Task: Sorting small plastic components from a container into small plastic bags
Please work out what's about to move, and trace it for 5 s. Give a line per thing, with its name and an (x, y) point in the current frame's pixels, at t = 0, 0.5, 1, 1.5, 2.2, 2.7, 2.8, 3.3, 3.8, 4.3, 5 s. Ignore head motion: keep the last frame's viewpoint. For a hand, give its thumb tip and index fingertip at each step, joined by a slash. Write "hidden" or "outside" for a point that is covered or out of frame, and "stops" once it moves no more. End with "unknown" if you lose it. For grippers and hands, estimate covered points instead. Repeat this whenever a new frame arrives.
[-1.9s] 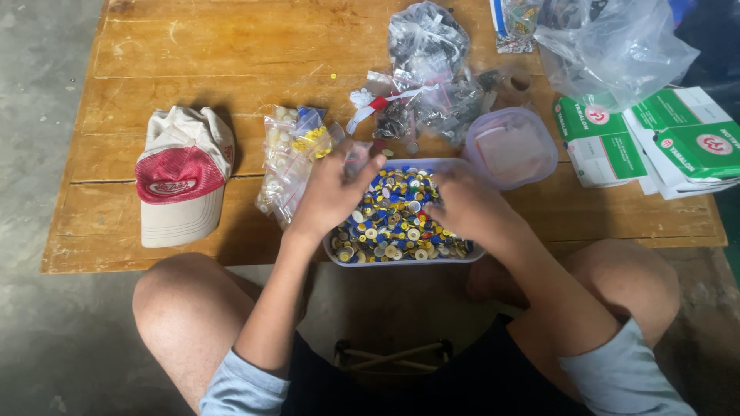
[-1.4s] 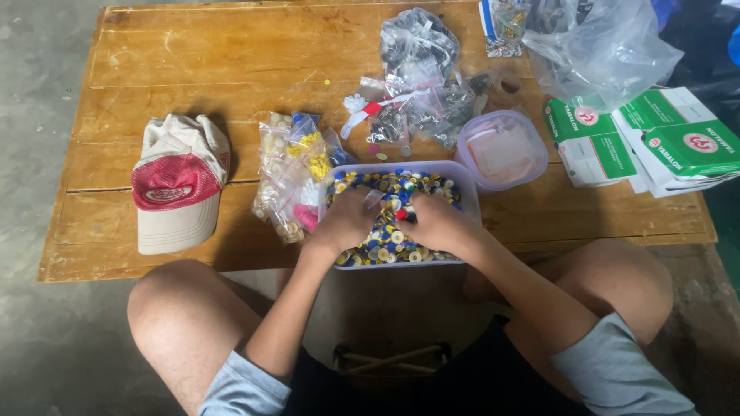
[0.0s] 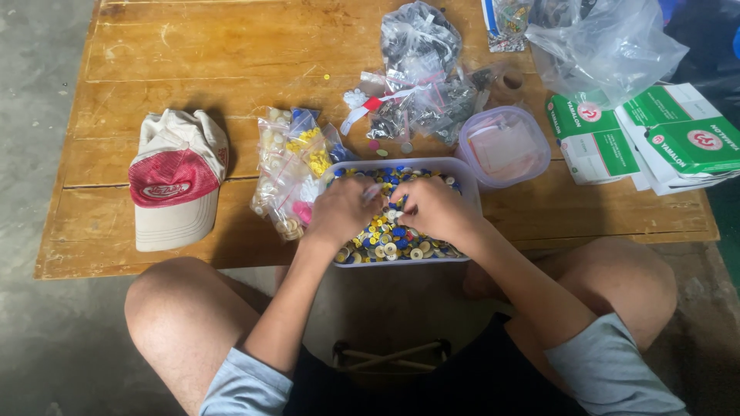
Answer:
small clear zip bag of white buttons: (372, 193) (369, 190) (391, 205) (371, 186) (371, 183) (375, 192) (376, 187) (373, 191) (379, 195) (378, 197) (380, 181)
left hand: (378, 208)/(381, 202) (374, 203)/(376, 194) (399, 218)/(404, 212) (391, 204)/(394, 203) (389, 201)/(384, 190) (398, 211)/(389, 194) (399, 205)/(389, 197) (407, 205)/(383, 208) (408, 208)/(395, 211) (416, 216)/(396, 219) (405, 197)/(394, 173)
right hand: (400, 216)/(395, 208) (402, 213)/(404, 208) (420, 207)/(419, 202) (417, 204)/(413, 195) (405, 190)/(397, 184) (394, 196)/(385, 194) (398, 182)/(387, 180) (391, 186)/(382, 183) (393, 193)/(379, 191) (387, 188)/(376, 183) (397, 177)/(390, 171)

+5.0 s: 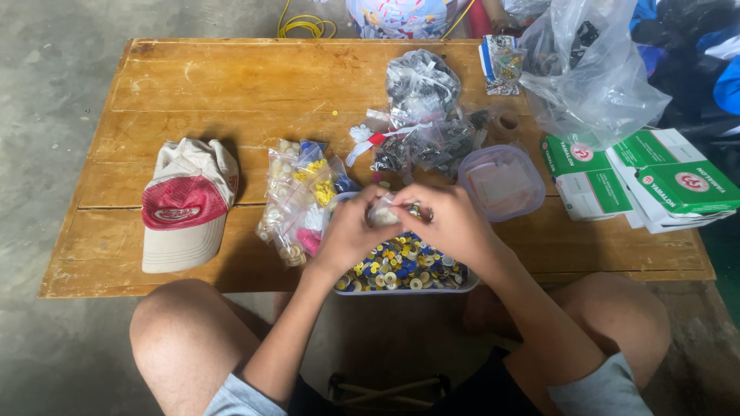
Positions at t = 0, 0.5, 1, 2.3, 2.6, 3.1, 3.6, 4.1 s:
small clear zip bag of white buttons: (383, 213) (362, 186) (357, 187) (349, 184) (349, 184) (354, 185) stops
left hand: (407, 229)/(396, 206) (380, 196)/(361, 183) (381, 194)/(352, 181) (341, 160)/(362, 170) (332, 161)/(366, 179) (338, 162)/(369, 188) (340, 166)/(365, 186) (346, 164)/(367, 182)
right hand: (399, 209)/(393, 204) (411, 194)/(414, 181) (384, 261)/(397, 247) (410, 225)/(406, 221) (425, 230)/(431, 213) (434, 216)/(427, 206) (403, 222)/(390, 218) (394, 254)/(389, 237)

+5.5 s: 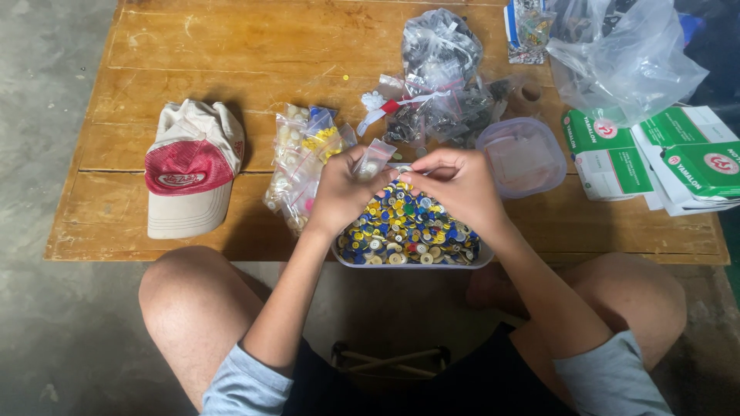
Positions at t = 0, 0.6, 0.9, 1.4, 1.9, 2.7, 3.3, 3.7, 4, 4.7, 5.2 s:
small clear zip bag of white buttons: (373, 161) (376, 162) (378, 167) (378, 163) (396, 169) (373, 161) (375, 156) (375, 157) (370, 160) (375, 164) (375, 156)
white button: (400, 170) (404, 180) (401, 177) (412, 158) hidden hidden hidden hidden hidden hidden hidden
left hand: (396, 172)/(392, 155) (401, 174)/(397, 160) (397, 178)/(397, 160) (401, 153)/(405, 161) (406, 156)/(413, 172) (388, 147)/(378, 157) (393, 146)/(388, 150) (369, 133)/(381, 146) (376, 135)/(381, 141) (376, 134)/(383, 146) (383, 140)/(381, 148)
right hand: (405, 180)/(407, 169) (411, 188)/(413, 185) (410, 186)/(409, 183) (418, 167)/(414, 157) (416, 165)/(401, 157) (413, 203)/(397, 194) (400, 219)/(398, 207) (381, 225)/(377, 206) (387, 209)/(385, 206) (384, 241)/(375, 237) (377, 240)/(374, 239)

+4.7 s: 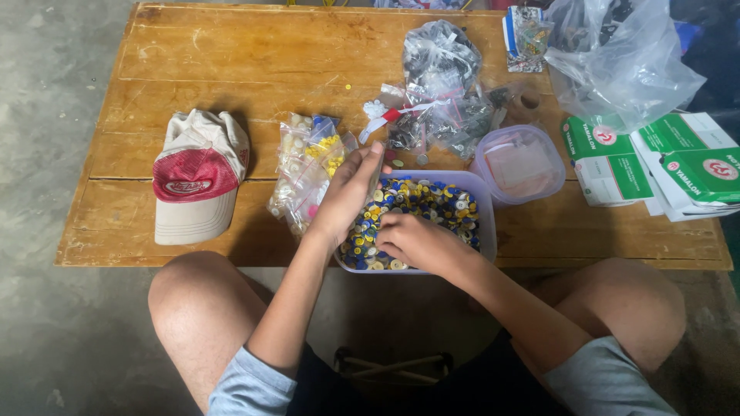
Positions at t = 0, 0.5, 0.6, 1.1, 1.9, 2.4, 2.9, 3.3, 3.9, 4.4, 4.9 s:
small clear zip bag of white buttons: (376, 171) (376, 164) (376, 169) (392, 186) (391, 184) (419, 199) (389, 252) (400, 227) (394, 210) (387, 207) (391, 214)
left hand: (376, 142)/(384, 153) (383, 148)/(382, 155) (394, 158)/(379, 154) (410, 199)/(403, 187) (414, 190)/(406, 181) (434, 208)/(435, 203) (399, 254)/(399, 247) (409, 230)/(409, 246) (404, 211)/(398, 217) (400, 227)/(391, 211) (405, 227)/(388, 207)
right hand: (385, 247)/(376, 242) (378, 246)/(375, 244) (384, 229)/(381, 229) (413, 179)/(409, 172) (401, 178)/(402, 179) (434, 191)/(435, 191) (467, 213)/(464, 210) (425, 246)/(438, 228) (431, 223)/(422, 215) (430, 252)/(433, 235) (440, 236)/(432, 231)

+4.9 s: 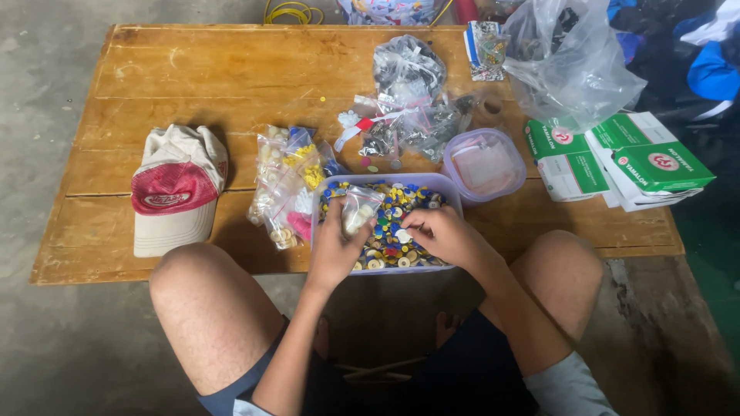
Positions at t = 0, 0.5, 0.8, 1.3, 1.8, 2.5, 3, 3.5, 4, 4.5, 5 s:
small clear zip bag of white buttons: (361, 211) (363, 213) (363, 218) (336, 207) (332, 205) (331, 210) (304, 221) (305, 210) (306, 207) (337, 216) (349, 222)
left hand: (374, 224)/(358, 206) (371, 221)/(360, 214) (379, 227)/(356, 204) (353, 200)/(329, 182) (327, 200)/(335, 188) (316, 201)/(351, 211) (285, 210)/(288, 200) (297, 215)/(288, 202) (319, 217)/(290, 194) (343, 219)/(333, 201) (357, 225)/(352, 207)
right hand: (410, 231)/(402, 228) (403, 234)/(398, 236) (402, 226)/(394, 224) (399, 234)/(395, 232) (368, 253)/(361, 245) (405, 202)/(406, 189) (381, 226)/(383, 205) (346, 201)/(343, 190) (385, 220)/(381, 211) (377, 209)/(376, 201) (368, 211)/(364, 207)

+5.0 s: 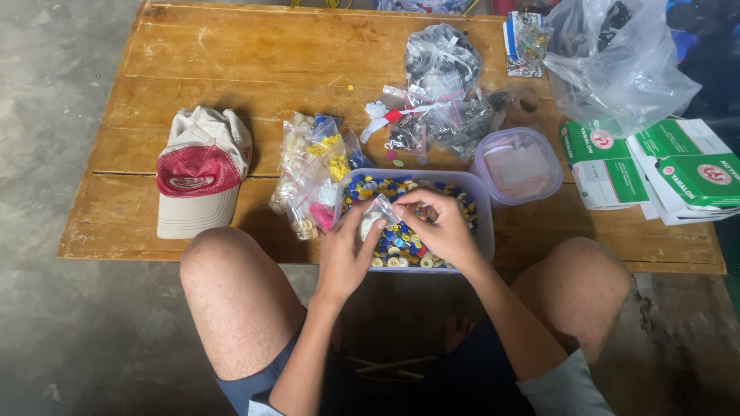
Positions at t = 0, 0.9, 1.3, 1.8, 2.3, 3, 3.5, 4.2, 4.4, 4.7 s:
small clear zip bag of white buttons: (377, 218) (366, 218) (380, 222) (381, 222) (378, 219) (364, 209) (364, 209) (360, 208) (369, 217) (381, 224)
left hand: (386, 222)/(381, 203) (384, 217)/(367, 188) (397, 228)/(383, 200) (398, 231)/(383, 202) (392, 225)/(379, 200) (378, 213)/(363, 192) (375, 209)/(359, 188) (370, 208)/(358, 189) (388, 217)/(366, 196) (403, 234)/(377, 208)
right hand: (397, 208)/(392, 203) (392, 215)/(387, 212) (417, 200)/(410, 191) (420, 207)/(416, 202) (418, 206)/(412, 201) (410, 193)/(402, 189) (401, 191)/(396, 189) (396, 193)/(393, 192) (401, 209)/(400, 202) (400, 216)/(401, 207)

